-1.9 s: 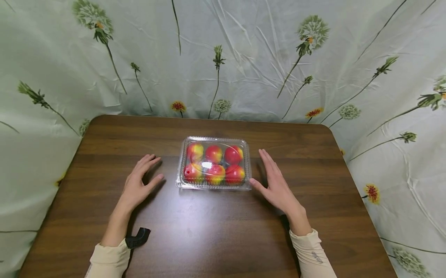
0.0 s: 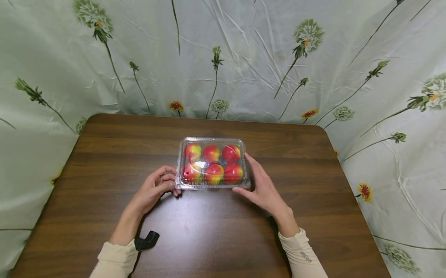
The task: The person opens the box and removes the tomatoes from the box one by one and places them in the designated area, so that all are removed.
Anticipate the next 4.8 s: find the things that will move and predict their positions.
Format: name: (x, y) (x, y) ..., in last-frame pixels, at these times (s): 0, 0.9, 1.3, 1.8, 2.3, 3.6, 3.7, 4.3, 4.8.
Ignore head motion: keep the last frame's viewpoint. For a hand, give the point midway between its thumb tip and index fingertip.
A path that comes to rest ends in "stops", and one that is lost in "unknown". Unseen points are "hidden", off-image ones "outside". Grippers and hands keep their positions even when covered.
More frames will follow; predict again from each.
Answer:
right hand: (238, 174) (230, 177) (217, 181) (208, 182) (208, 182) (208, 182) (208, 182) (209, 181) (212, 177)

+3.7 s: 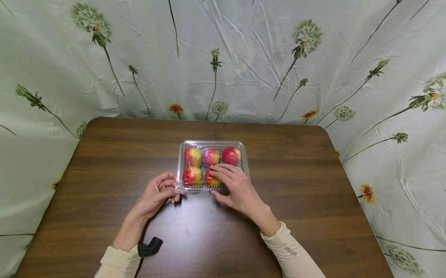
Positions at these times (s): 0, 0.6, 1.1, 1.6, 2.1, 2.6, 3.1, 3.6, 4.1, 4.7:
right hand: (208, 184) (209, 183) (212, 179) (218, 171) (227, 159) (231, 149) (241, 138) (247, 132) stops

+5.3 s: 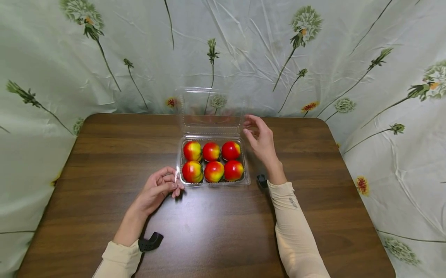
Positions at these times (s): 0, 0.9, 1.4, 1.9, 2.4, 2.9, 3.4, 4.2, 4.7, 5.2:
left hand: (173, 181) (173, 180) (173, 180) (174, 180) (175, 180) (174, 178) (173, 178) (173, 162) (174, 154) (175, 157)
right hand: (243, 124) (241, 124) (241, 126) (239, 128) (238, 129) (239, 130) (241, 134) (240, 144) (240, 147) (237, 148)

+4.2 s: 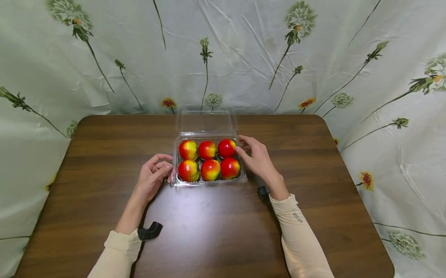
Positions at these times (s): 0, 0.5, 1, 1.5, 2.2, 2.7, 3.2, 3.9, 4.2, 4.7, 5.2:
red and yellow tomato: (230, 168) (230, 168) (230, 168) (230, 168) (230, 168) (229, 169) (228, 169) (230, 164) (232, 162) (235, 160) (244, 153)
right hand: (235, 144) (235, 147) (232, 148) (229, 149) (226, 165) (223, 169) (223, 168) (227, 162) (229, 161) (233, 158) (244, 150)

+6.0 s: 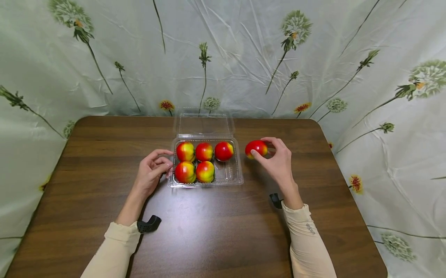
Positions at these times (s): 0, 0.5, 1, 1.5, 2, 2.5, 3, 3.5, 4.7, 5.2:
red and yellow tomato: (256, 149) (260, 147) (257, 145) (255, 144) (252, 143) stops
right hand: (256, 145) (257, 144) (254, 142) (251, 142) (248, 141) (245, 143) (245, 144) (245, 145) (234, 147) (226, 150)

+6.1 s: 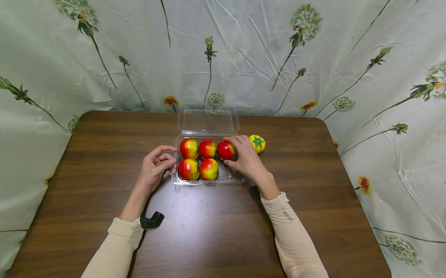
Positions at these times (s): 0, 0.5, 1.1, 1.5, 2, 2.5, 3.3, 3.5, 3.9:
red and yellow tomato: (226, 150) (226, 151) (228, 149) (229, 146) (231, 144) (233, 141) (242, 138) (247, 137) (258, 133)
right hand: (222, 151) (221, 152) (224, 149) (224, 147) (226, 144) (228, 141) (236, 136) (241, 135) (254, 131)

